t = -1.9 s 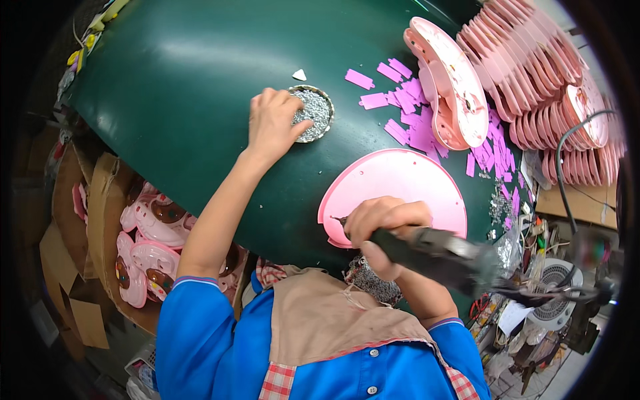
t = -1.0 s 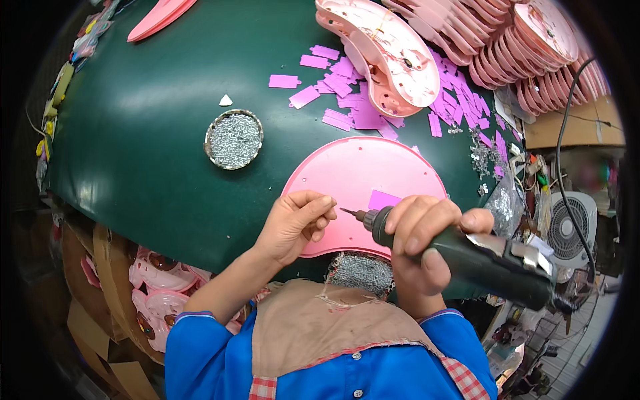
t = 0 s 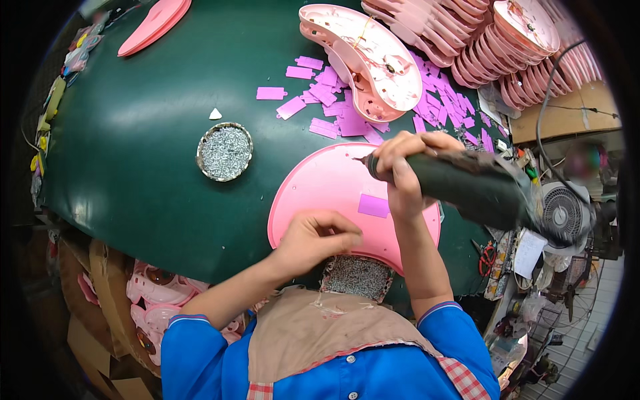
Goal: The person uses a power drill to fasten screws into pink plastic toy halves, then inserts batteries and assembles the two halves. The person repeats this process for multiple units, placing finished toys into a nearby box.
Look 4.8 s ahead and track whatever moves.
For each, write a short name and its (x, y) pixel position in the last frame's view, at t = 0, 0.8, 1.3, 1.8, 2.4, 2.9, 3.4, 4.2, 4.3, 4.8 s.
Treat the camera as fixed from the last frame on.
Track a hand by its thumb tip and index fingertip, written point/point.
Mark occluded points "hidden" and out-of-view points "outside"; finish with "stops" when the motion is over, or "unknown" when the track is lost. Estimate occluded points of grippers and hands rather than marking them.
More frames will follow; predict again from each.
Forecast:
dark electric screwdriver: (455, 182) (463, 235) (460, 258) (423, 255) (434, 245) (459, 230) (469, 247) (444, 283) (451, 278) (485, 279)
left hand: (354, 237)/(355, 234) (336, 214)/(329, 207) (341, 237)/(331, 222) (329, 243)/(322, 227) (349, 245)/(344, 232) (238, 148)/(228, 144) (229, 137)/(224, 141) (354, 231)/(356, 227) (368, 245)/(371, 242) (388, 243)/(388, 239)
right hand: (389, 158)/(427, 131) (414, 227)/(453, 188) (418, 257)/(455, 218) (358, 249)/(383, 231) (398, 256)/(430, 221) (426, 231)/(453, 207) (441, 242)/(461, 220) (398, 263)/(414, 259) (405, 261)/(422, 254) (442, 263)/(477, 242)

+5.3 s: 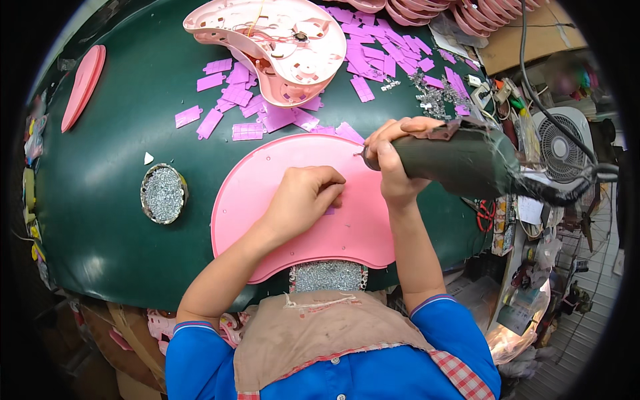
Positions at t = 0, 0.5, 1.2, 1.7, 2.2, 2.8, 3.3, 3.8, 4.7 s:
dark electric screwdriver: (445, 160) (486, 185) (548, 322) (507, 232) (568, 344) (500, 324) (446, 280) stops
assembled pink toy with purple battery door: (304, 202) (304, 202) (304, 202) (304, 202) (304, 202) (325, 200) (143, 320) (148, 314) (145, 325)
left hand: (339, 188)/(342, 188) (347, 182)/(340, 180) (388, 225)/(384, 217) (375, 204)/(381, 190) (386, 238)/(396, 229) (282, 155)/(263, 140) (117, 326)/(109, 301) (175, 330)/(163, 328) (113, 121)/(100, 119)
right hand: (380, 138)/(407, 121) (403, 152)/(437, 122) (468, 242)/(503, 213) (428, 195)/(455, 180) (467, 266)/(500, 240) (425, 259)/(456, 250) (531, 245)/(538, 238) (455, 178)/(470, 154) (335, 78)/(340, 77)

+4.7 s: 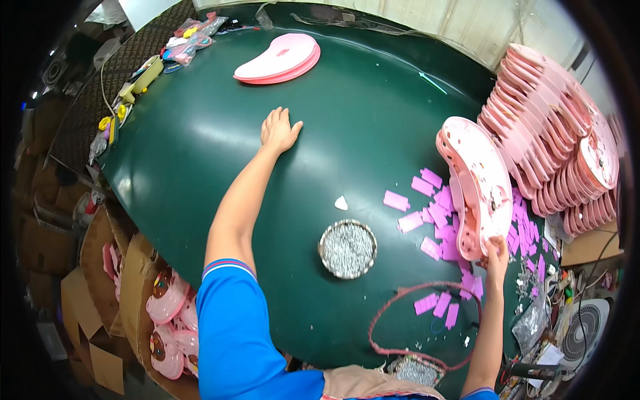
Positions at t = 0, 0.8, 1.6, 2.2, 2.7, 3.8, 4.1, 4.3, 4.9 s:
pink toy shell with wiring: (482, 182) (479, 193) (439, 313) (459, 331) stops
pink crescent back cover: (280, 56) (286, 99) (257, 208) (250, 221) (448, 306) (460, 321) (448, 323) (442, 307) (456, 315)
stack of pink crescent back covers: (286, 69) (312, 129) (310, 160) stops
left hand: (300, 125)/(285, 110) (328, 165)/(319, 146) (232, 227)/(258, 205) (229, 232)/(254, 211) (425, 315)/(430, 296) (446, 340)/(456, 284) (449, 330)/(454, 284) (450, 294)/(453, 274) (446, 329)/(453, 285)
right hand: (488, 241)/(489, 240) (496, 250)/(505, 237) (477, 347)/(490, 330) (431, 298)/(435, 292) (430, 314)/(426, 311) (438, 320)/(442, 316) (443, 314)/(442, 311) (438, 314)/(440, 298) (447, 299)/(442, 298)

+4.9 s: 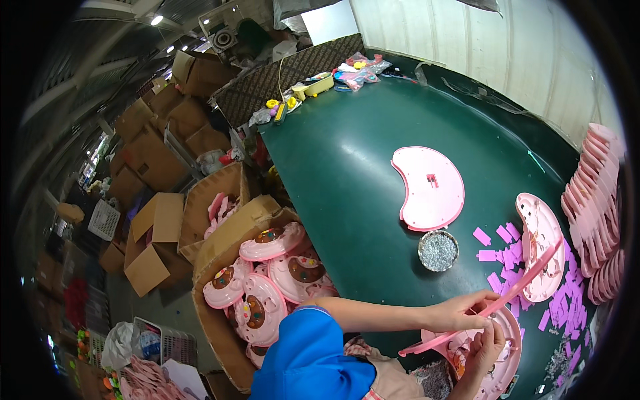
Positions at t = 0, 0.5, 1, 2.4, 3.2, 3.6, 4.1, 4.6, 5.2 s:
pink crescent back cover: (495, 305) (484, 285) (475, 285) (473, 322) (466, 291) (474, 293) (494, 307) stops
small teal battery holder: (510, 386) (510, 386) (510, 386) (510, 386) (510, 386) (510, 386) (508, 385) (506, 308) (524, 361)
left hand: (483, 325)/(500, 298) (471, 299)/(477, 293) (465, 298)/(473, 290) (458, 306)/(473, 293) (458, 342)/(467, 337) (464, 328)/(476, 323) (466, 322)/(470, 333) (439, 328)/(438, 336) (443, 359)/(459, 343)
right hand: (491, 325)/(488, 323) (474, 324)/(469, 326) (470, 316)/(463, 322) (551, 330)/(555, 330) (494, 330)/(497, 326) (481, 355)/(488, 333) (499, 386)/(508, 380) (497, 313)/(500, 304) (517, 364)/(523, 363)

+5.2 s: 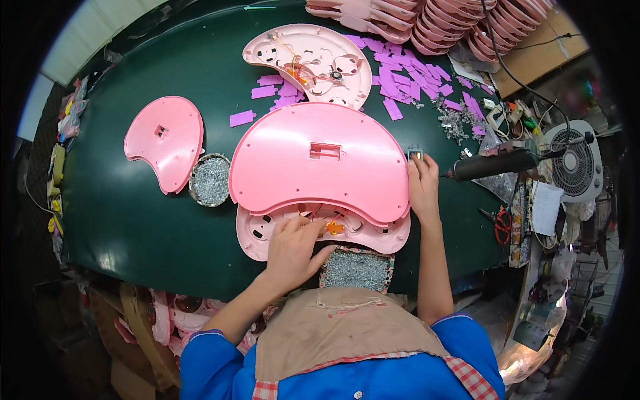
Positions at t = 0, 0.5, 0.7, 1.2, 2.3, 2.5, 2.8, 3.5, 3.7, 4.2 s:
dark electric screwdriver: (495, 165) (495, 165) (495, 165) (495, 165) (495, 165) (495, 165) (495, 165) (503, 170) (497, 221) (448, 273)
pink toy shell with wiring: (324, 226) (329, 213) (332, 210) hidden hidden hidden hidden hidden hidden hidden
pink crescent back cover: (321, 160) (326, 197) (330, 194) (334, 197) stops
small teal battery holder: (415, 157) (421, 170) stops
left hand: (329, 249)/(322, 222) (267, 201)/(236, 172) (277, 181)/(255, 154) (289, 155)/(274, 148) (325, 229)/(311, 180) (326, 230)/(321, 184) (326, 239)/(331, 201) (352, 280)/(350, 276) (359, 281)/(359, 276) (357, 265)/(357, 259)
right hand: (411, 165)/(417, 157) (396, 209)/(409, 193) (392, 193)/(404, 185) (379, 131)/(385, 139) (345, 193)/(343, 189) (342, 193)/(343, 189) (348, 215)/(356, 191) (469, 185)/(491, 160) (451, 235)/(477, 197) (410, 285)/(454, 250)

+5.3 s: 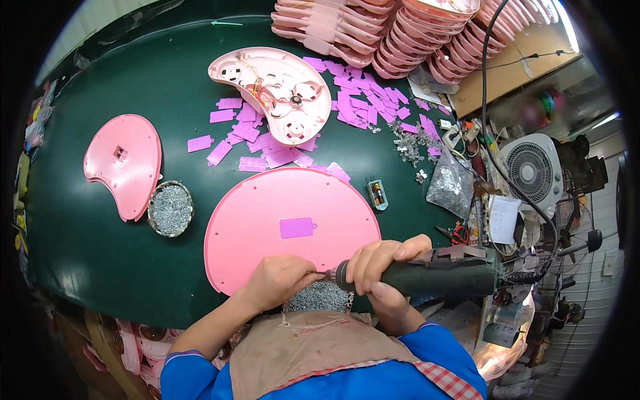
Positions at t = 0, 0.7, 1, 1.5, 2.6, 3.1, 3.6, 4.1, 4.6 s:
dark electric screwdriver: (425, 276) (410, 295) (391, 288) (222, 245) (258, 180) (214, 235) (170, 245) (211, 233) (190, 223)
left hand: (316, 277)/(310, 272) (282, 287)/(280, 284) (256, 282)/(257, 282) (227, 264)/(223, 261) (261, 194)/(255, 193) (257, 235)/(248, 232) (224, 255)/(227, 253) (232, 220)/(228, 222) (176, 198)/(168, 198)
right hand: (368, 288)/(401, 248) (343, 278)/(377, 251) (329, 277)/(361, 239) (259, 217)/(282, 166) (262, 176)/(284, 147) (273, 230)/(297, 173) (212, 231)/(213, 198) (232, 201)/(234, 159) (219, 210)/(220, 171)

